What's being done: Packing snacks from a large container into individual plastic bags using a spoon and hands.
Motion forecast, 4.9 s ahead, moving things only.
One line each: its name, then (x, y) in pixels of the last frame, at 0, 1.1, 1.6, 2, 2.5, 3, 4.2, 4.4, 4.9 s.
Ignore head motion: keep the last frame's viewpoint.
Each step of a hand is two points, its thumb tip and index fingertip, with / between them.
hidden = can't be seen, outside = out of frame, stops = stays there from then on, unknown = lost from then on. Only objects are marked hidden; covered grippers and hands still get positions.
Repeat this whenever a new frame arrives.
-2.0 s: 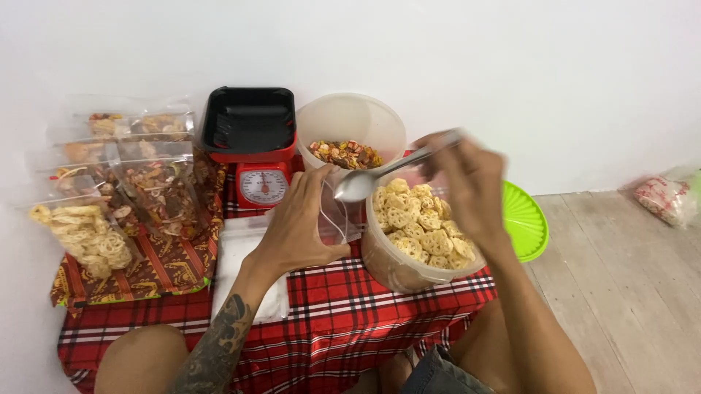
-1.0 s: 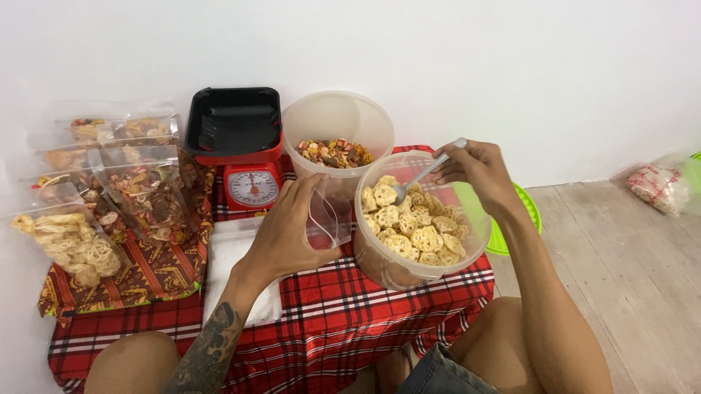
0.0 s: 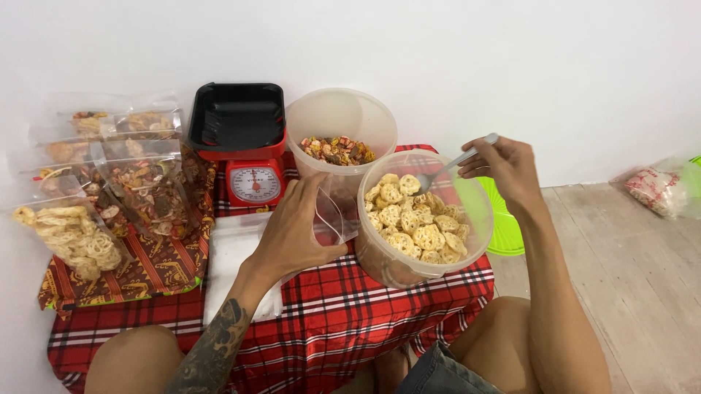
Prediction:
metal spoon: (451, 163) hidden (432, 166) (432, 169) (420, 173) (415, 165) (342, 196) (339, 197) (340, 208)
right hand: (481, 142)/(467, 147) (369, 187)/(356, 180) (456, 141)/(447, 146) (462, 145)/(446, 153) (443, 147)/(431, 156) (450, 137)/(434, 142) (350, 199)/(337, 197) (348, 204)/(336, 201) (345, 214)/(333, 212)

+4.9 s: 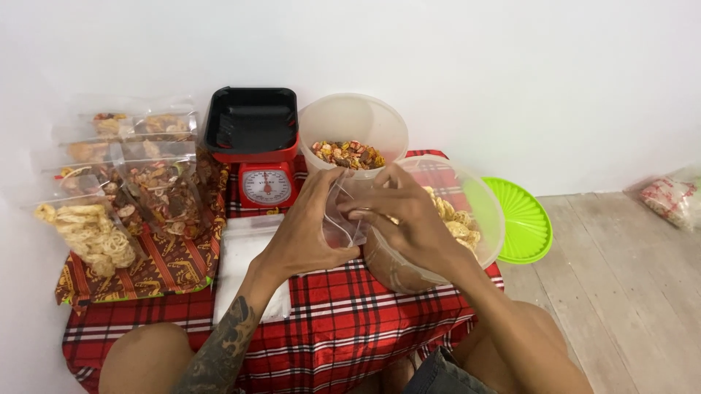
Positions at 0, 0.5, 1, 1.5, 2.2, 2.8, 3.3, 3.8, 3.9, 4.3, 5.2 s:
metal spoon: (353, 208) (355, 200) (435, 156) (463, 161) (444, 173) (457, 170) (442, 171) (444, 175) (442, 176) (447, 172) (357, 193)
left hand: (352, 251)/(350, 175) (353, 252)/(349, 176) (346, 247)/(335, 170) (346, 247)/(335, 170) (346, 246)/(334, 172) (353, 249)/(337, 173) (356, 251)/(337, 177) (356, 251)/(337, 176) (358, 252)/(337, 178) (355, 252)/(337, 177) (360, 249)/(335, 171)
right hand: (357, 214)/(345, 212) (365, 205)/(351, 198) (483, 128)/(469, 131) (477, 145)/(473, 152) (458, 172)/(448, 171) (493, 148)/(483, 151) (472, 149)/(463, 154) (476, 150)/(465, 156) (472, 152)/(462, 158) (480, 151)/(470, 157) (359, 189)/(351, 194)

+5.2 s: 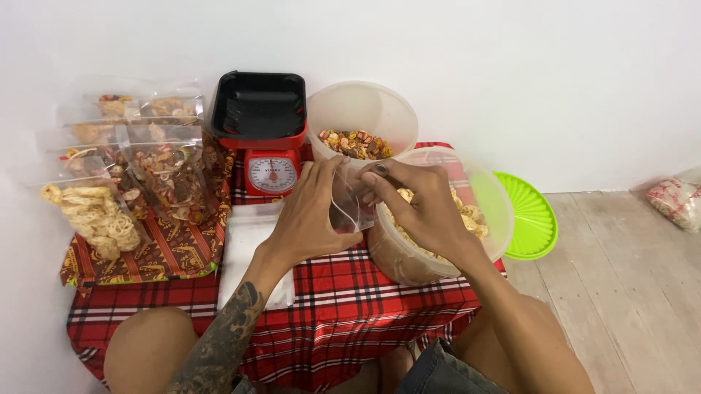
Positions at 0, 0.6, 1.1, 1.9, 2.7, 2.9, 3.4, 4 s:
metal spoon: (367, 182) (362, 184) hidden hidden (457, 155) (466, 166) (443, 167) (443, 167)
clear zip-top plastic bag: (348, 201) (345, 203) (347, 204) (346, 204) (342, 205) (341, 206) (340, 203) (328, 196)
left hand: (367, 239)/(343, 160) (360, 236)/(345, 154) (358, 237)/(351, 156) (357, 239)/(351, 161) (352, 237)/(344, 160) (354, 237)/(343, 162) (353, 236)/(342, 162) (350, 233)/(330, 151)
right hand: (369, 178)/(360, 182) (367, 183)/(359, 184) (353, 194)/(348, 191) (364, 195)/(355, 199) (493, 124)/(481, 131) (486, 138)/(480, 143) (455, 165)/(465, 150) (470, 320)/(433, 300)

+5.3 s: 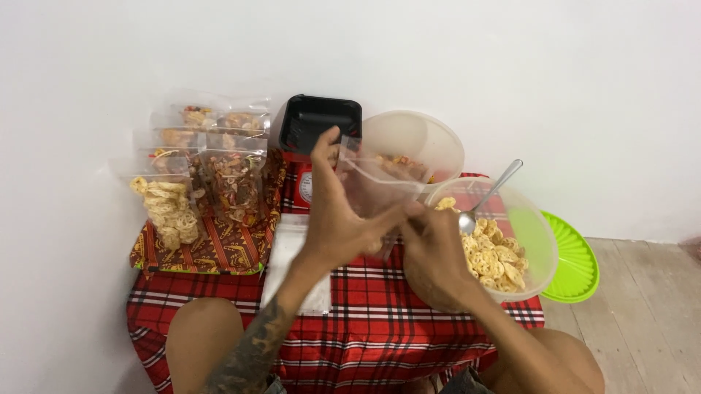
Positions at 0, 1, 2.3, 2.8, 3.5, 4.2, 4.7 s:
clear zip-top plastic bag: (377, 195) (377, 198) (381, 205) (386, 210) (386, 195) (364, 163) (398, 158)
left hand: (420, 209)/(340, 131) (380, 210)/(381, 204) (379, 209)/(379, 202) (375, 208)/(375, 204) (379, 215)/(374, 209) (362, 179)/(351, 180) (377, 186)/(345, 155)
right hand: (388, 219)/(378, 232) (387, 211)/(388, 202) (388, 221)/(388, 210) (384, 218)/(388, 211) (385, 221)/(388, 211) (365, 223)/(400, 175) (392, 203)/(390, 194)

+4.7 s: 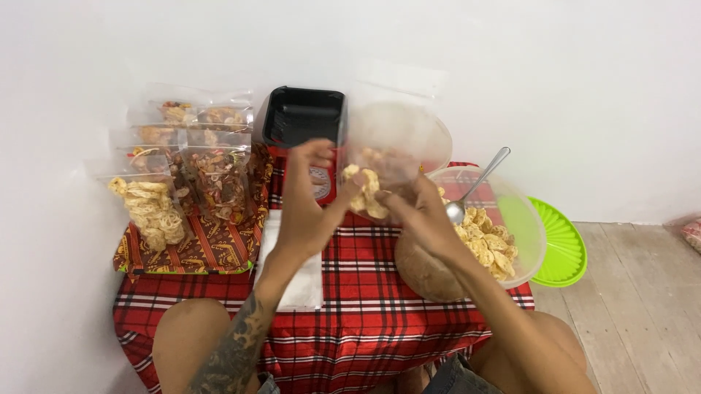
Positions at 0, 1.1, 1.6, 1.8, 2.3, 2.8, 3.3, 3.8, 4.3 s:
clear zip-top plastic bag: (383, 148) (382, 180) (380, 185) (376, 187) (386, 185) (386, 188) (380, 179) (370, 159) (340, 185)
left hand: (362, 178)/(329, 147) (367, 199)/(365, 193) (368, 197)/(365, 192) (361, 202)/(358, 194) (365, 203)/(364, 197) (369, 205)/(359, 201) (363, 204)/(357, 203) (370, 191)/(328, 140) (386, 201)/(304, 135)
right hand: (380, 194)/(377, 185) (377, 214)/(376, 195) (371, 213)/(372, 201) (378, 209)/(381, 197) (379, 202)/(379, 194) (376, 204)/(377, 190) (373, 210)/(380, 201) (364, 215)/(374, 194) (343, 241)/(357, 218)

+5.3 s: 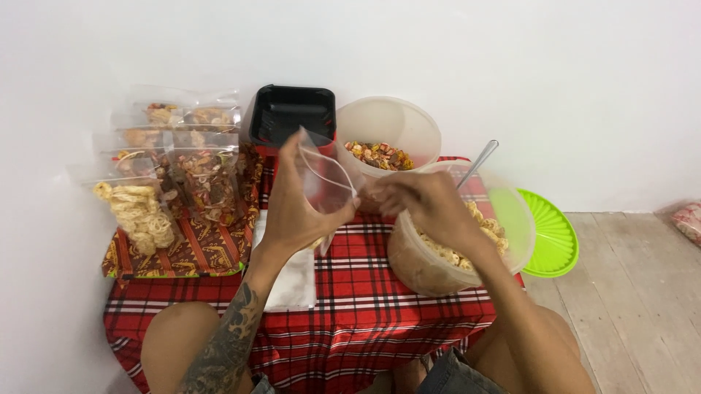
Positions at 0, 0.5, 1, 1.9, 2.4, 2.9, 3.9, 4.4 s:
metal spoon: (468, 176) (464, 176) (476, 170) (467, 172) (474, 181) (460, 180) (382, 194) (381, 197)
clear zip-top plastic bag: (324, 190) (361, 206) (362, 208) (363, 212) (363, 213) (362, 216) (363, 214) (364, 209)
left hand: (359, 205)/(303, 131) (371, 242)/(353, 165) (370, 244)/(353, 166) (375, 248)/(358, 173) (375, 247)/(359, 176) (374, 248)/(360, 177) (382, 245)/(359, 168) (383, 243)/(359, 163)
right hand: (398, 194)/(374, 184) (466, 162)/(482, 130) (481, 154)/(480, 157) (487, 155)/(478, 164) (502, 156)/(493, 167) (485, 156)/(477, 166) (384, 187)/(390, 198) (387, 181)/(383, 192)

